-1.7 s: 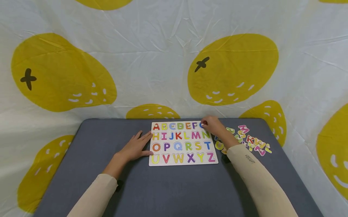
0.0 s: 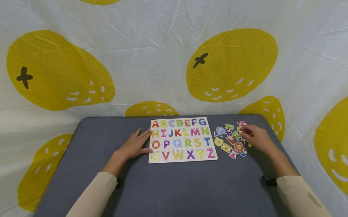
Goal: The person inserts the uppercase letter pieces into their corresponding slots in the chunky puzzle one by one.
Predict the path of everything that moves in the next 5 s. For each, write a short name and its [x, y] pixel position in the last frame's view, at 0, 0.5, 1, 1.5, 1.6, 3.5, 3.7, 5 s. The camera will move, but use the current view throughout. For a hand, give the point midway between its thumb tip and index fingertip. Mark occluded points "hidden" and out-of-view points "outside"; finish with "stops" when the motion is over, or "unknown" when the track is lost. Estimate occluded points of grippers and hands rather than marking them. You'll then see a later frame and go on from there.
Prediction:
yellow letter H piece: [226, 148] [226, 148] [226, 148] [225, 148] [225, 147] [155, 132] stops
right hand: [245, 133] [248, 142] [233, 147] [229, 148] [229, 147] [157, 133] [157, 133] [218, 138]

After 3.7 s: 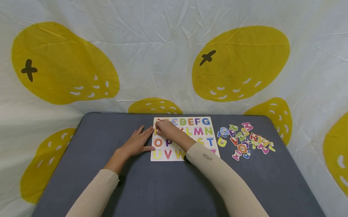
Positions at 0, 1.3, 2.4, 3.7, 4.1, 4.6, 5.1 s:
pink letter I piece: [237, 156] [237, 156] [237, 156] [186, 133] [170, 133] [165, 131] [166, 131]
right hand: [160, 131] [222, 138] [239, 156] [188, 137] [172, 134] [167, 133] [170, 132]

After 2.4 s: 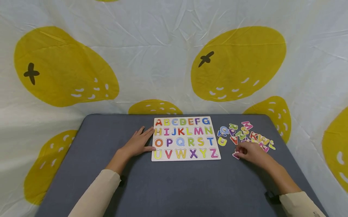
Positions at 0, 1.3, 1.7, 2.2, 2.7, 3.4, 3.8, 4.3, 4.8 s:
pink letter I piece: [237, 154] [186, 133] [170, 133] [166, 131] stops
right hand: [240, 154] [189, 136] [172, 134] [168, 133] [170, 132] [202, 136] [231, 141] [251, 153] [251, 155]

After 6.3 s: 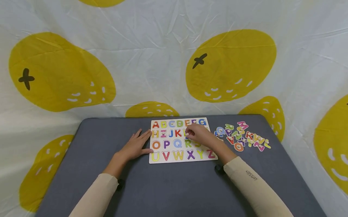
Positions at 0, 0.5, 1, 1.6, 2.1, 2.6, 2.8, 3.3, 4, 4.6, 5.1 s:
blue letter J piece: [188, 133] [173, 133] stops
red letter K piece: [250, 136] [250, 136] [250, 136] [250, 136] [250, 136] [250, 136] [250, 136] [250, 136] [250, 134] [231, 130] [205, 130]
right hand: [189, 136] [175, 134] [174, 133] [173, 134] [185, 133] [216, 133] [231, 133] [252, 132] [252, 135] [234, 131] [207, 131]

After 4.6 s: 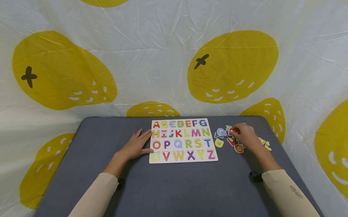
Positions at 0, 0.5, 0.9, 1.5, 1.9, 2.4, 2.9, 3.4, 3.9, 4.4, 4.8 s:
red letter K piece: [232, 132] [206, 131] [188, 131] [178, 132] stops
right hand: [235, 133] [208, 132] [190, 132] [179, 133] [180, 132] [198, 130] [221, 135] [247, 139] [269, 143] [272, 146] [271, 144]

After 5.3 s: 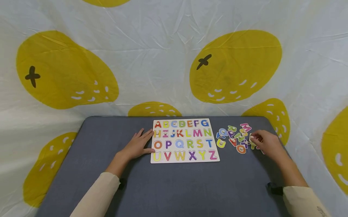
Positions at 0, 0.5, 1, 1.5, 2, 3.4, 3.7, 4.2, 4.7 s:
yellow-green letter L piece: [252, 139] [224, 135] [201, 133] [188, 133] stops
right hand: [255, 139] [228, 136] [204, 134] [190, 134] [189, 134] [228, 127] [245, 126] [250, 127] [249, 125]

